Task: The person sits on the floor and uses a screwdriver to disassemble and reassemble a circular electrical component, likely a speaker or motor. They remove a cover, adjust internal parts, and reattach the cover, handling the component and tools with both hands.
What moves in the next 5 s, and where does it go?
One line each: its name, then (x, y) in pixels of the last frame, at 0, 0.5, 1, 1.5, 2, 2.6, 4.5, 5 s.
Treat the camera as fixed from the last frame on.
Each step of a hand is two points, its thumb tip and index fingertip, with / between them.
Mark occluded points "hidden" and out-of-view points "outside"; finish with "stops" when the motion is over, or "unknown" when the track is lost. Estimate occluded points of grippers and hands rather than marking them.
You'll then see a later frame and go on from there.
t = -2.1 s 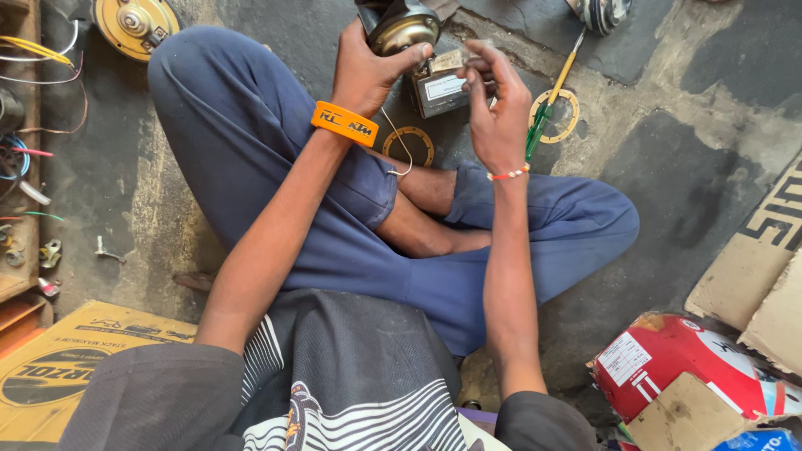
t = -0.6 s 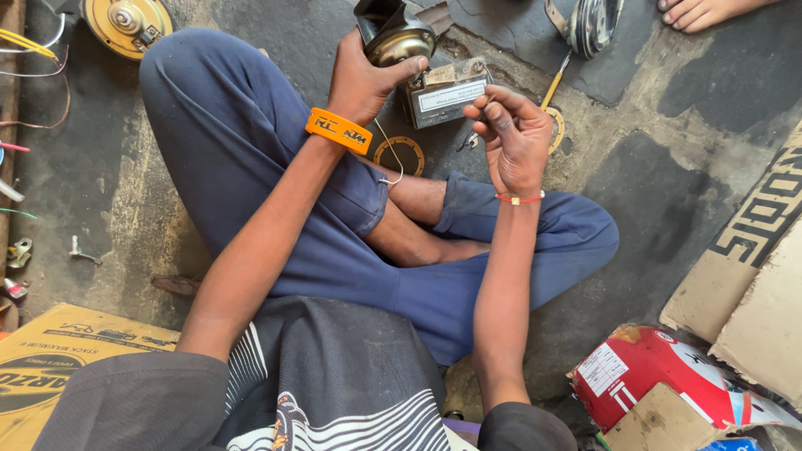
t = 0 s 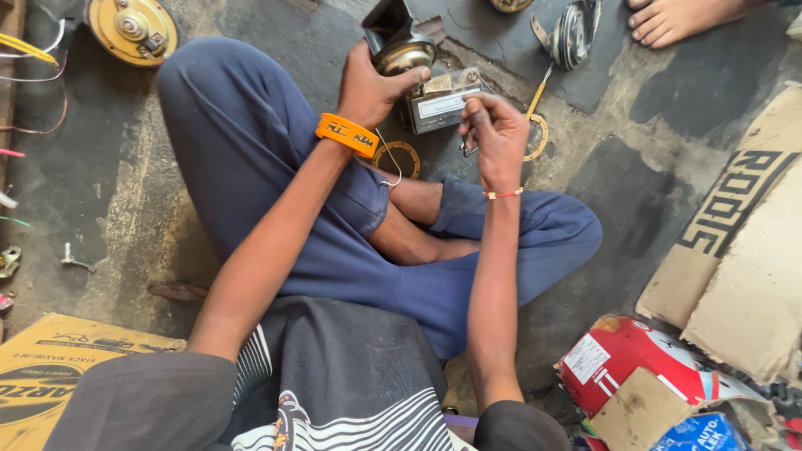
right hand: (472, 102)/(466, 98) (439, 88)/(441, 79) (435, 87)/(437, 80) (435, 88)/(437, 81) (435, 86)/(438, 81) (436, 86)/(438, 82) (506, 192)/(505, 186) (557, 240)/(602, 246)

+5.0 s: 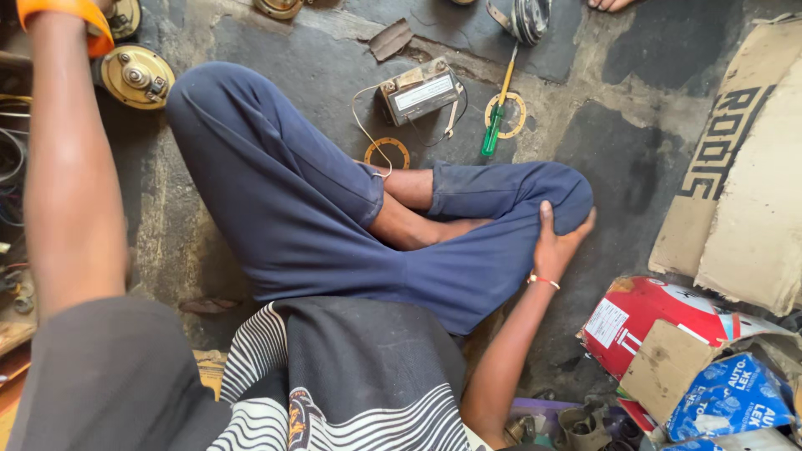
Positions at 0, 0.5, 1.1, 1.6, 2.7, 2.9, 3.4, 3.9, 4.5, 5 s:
round gold horn: (135, 76) (135, 76) (135, 76) (135, 76) (135, 76) (135, 76) (135, 76) (135, 76) (148, 59) (136, 71)
right hand: (545, 203)/(590, 201) (559, 206)/(572, 203) (527, 70)/(562, 36) unknown

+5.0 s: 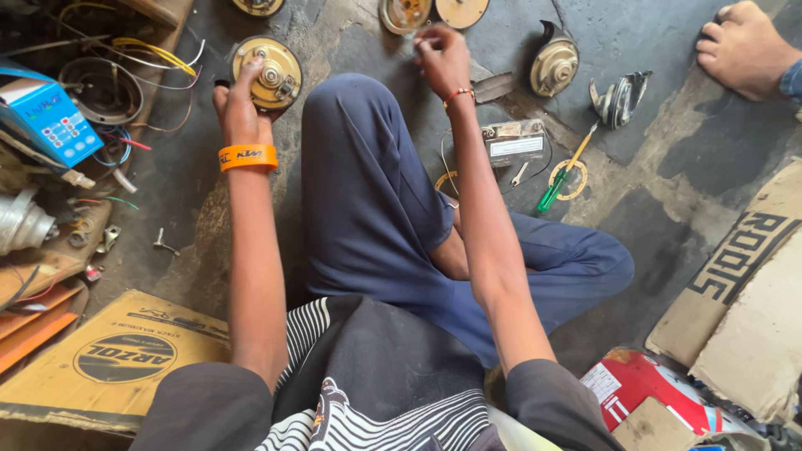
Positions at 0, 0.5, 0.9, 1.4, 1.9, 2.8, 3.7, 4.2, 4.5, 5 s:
round gold horn: (266, 73) (293, 92) (288, 108) stops
metal disc on black horn housing: (461, 9) (458, 3) (474, 32) (493, 96) (495, 98) (502, 99) (507, 111) (509, 116) (509, 118) (515, 122)
left hand: (257, 67)/(242, 74) (306, 93)/(284, 82) (387, 33)/(369, 9) (498, 66)/(491, 66) (501, 66)/(491, 59) (493, 71)/(501, 94) (509, 81)/(507, 101) (516, 90)/(514, 105) (516, 93)/(516, 108) (517, 97)/(516, 104)
right hand: (419, 40)/(423, 34) outside (498, 47)/(495, 34) (527, 112)/(517, 101) (518, 120)/(516, 108) (523, 115)/(524, 112) (531, 135)/(527, 129) (527, 145)/(516, 136) (521, 149)/(515, 138) (537, 158)/(539, 150)

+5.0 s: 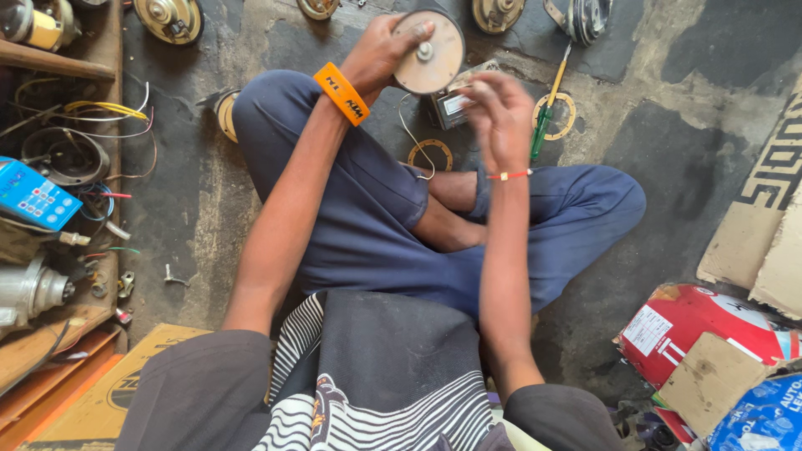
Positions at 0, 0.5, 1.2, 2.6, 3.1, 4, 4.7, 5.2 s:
metal disc on black horn housing: (427, 53) (446, 64) (433, 49) (429, 63) (428, 66) (431, 76) (452, 58) (473, 13)
green and yellow screwdriver: (549, 104) (561, 97) (479, 112) (471, 124) (471, 125) (469, 140) (478, 135) (482, 97)
left hand: (427, 25)/(436, 34) (458, 64)/(456, 32) (450, 45)/(436, 21) (408, 38)/(442, 57) (406, 39)/(443, 58) (411, 43)/(447, 69) (438, 33)/(450, 54) outside
right hand: (485, 89)/(485, 78) (554, 114)/(559, 104) (488, 152)/(494, 123) (476, 168)/(471, 140) (476, 168)/(472, 141) (476, 168)/(460, 166) (474, 155)/(466, 145) (476, 113)/(468, 99)

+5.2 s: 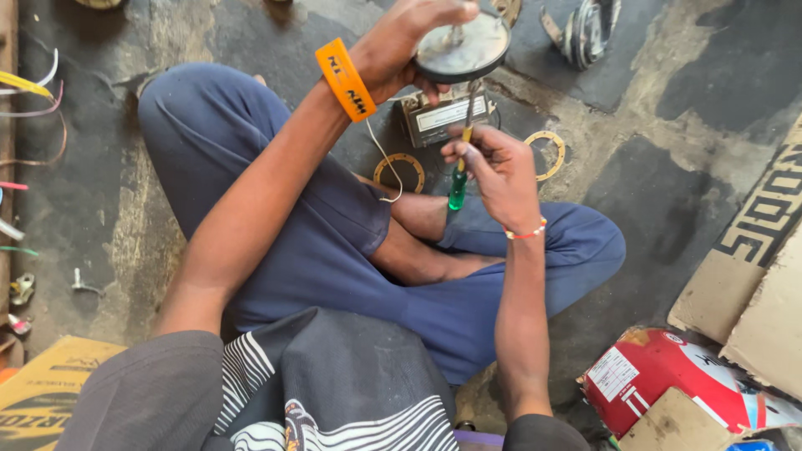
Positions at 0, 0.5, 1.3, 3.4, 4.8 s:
metal disc on black horn housing: (462, 46) (465, 51) (471, 52) hidden (481, 73)
green and yellow screwdriver: (465, 143) (475, 142) (512, 141) (516, 144) (528, 128)
left hand: (464, 13)/(469, 30) (462, 22)/(469, 38) (476, 66)/(483, 44) unknown
right hand: (459, 148)/(451, 133) (459, 153)/(472, 138) (519, 134)/(509, 113) (521, 128)/(505, 112) (495, 106)/(492, 111)

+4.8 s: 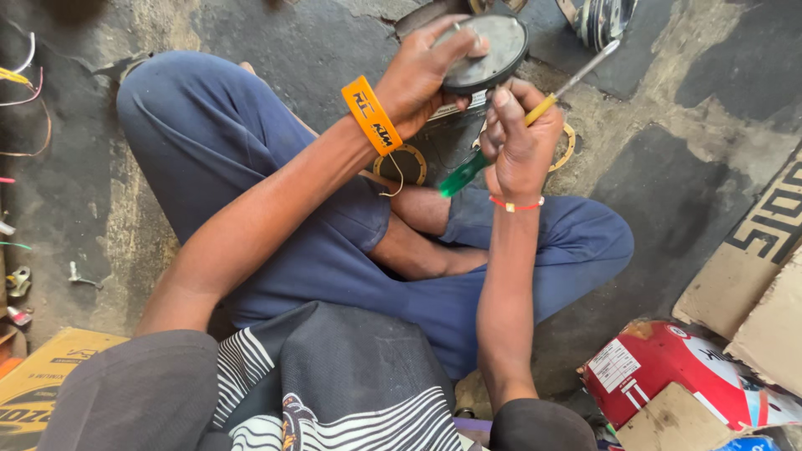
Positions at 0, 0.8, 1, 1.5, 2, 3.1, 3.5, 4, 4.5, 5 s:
metal disc on black horn housing: (482, 53) (476, 27) (491, 38) (483, 47) (474, 101) (462, 108) (465, 86) (459, 96) (456, 95) (464, 80)
green and yellow screwdriver: (533, 116) (531, 120) (569, 108) (525, 139) (585, 102) (544, 99) (555, 103) (529, 135) (526, 137) (514, 158)
left hand: (477, 42)/(486, 33) (481, 43)/outside (494, 39)/(499, 1) (499, 34)/(502, 18) (503, 74)/(511, 86) (493, 81)/(469, 72) (486, 50)/(486, 61) (475, 40)/(460, 63) (472, 38)/(455, 62) (482, 56)/(478, 40)
right hand: (497, 91)/(494, 96) (522, 92)/(518, 95) (581, 78)/(562, 61) (561, 105)/(539, 103) (563, 95)/(541, 92) (515, 93)/(505, 92) (548, 138)/(560, 93) (531, 167)/(531, 127) (528, 170)/(530, 133) (516, 189)/(530, 154)

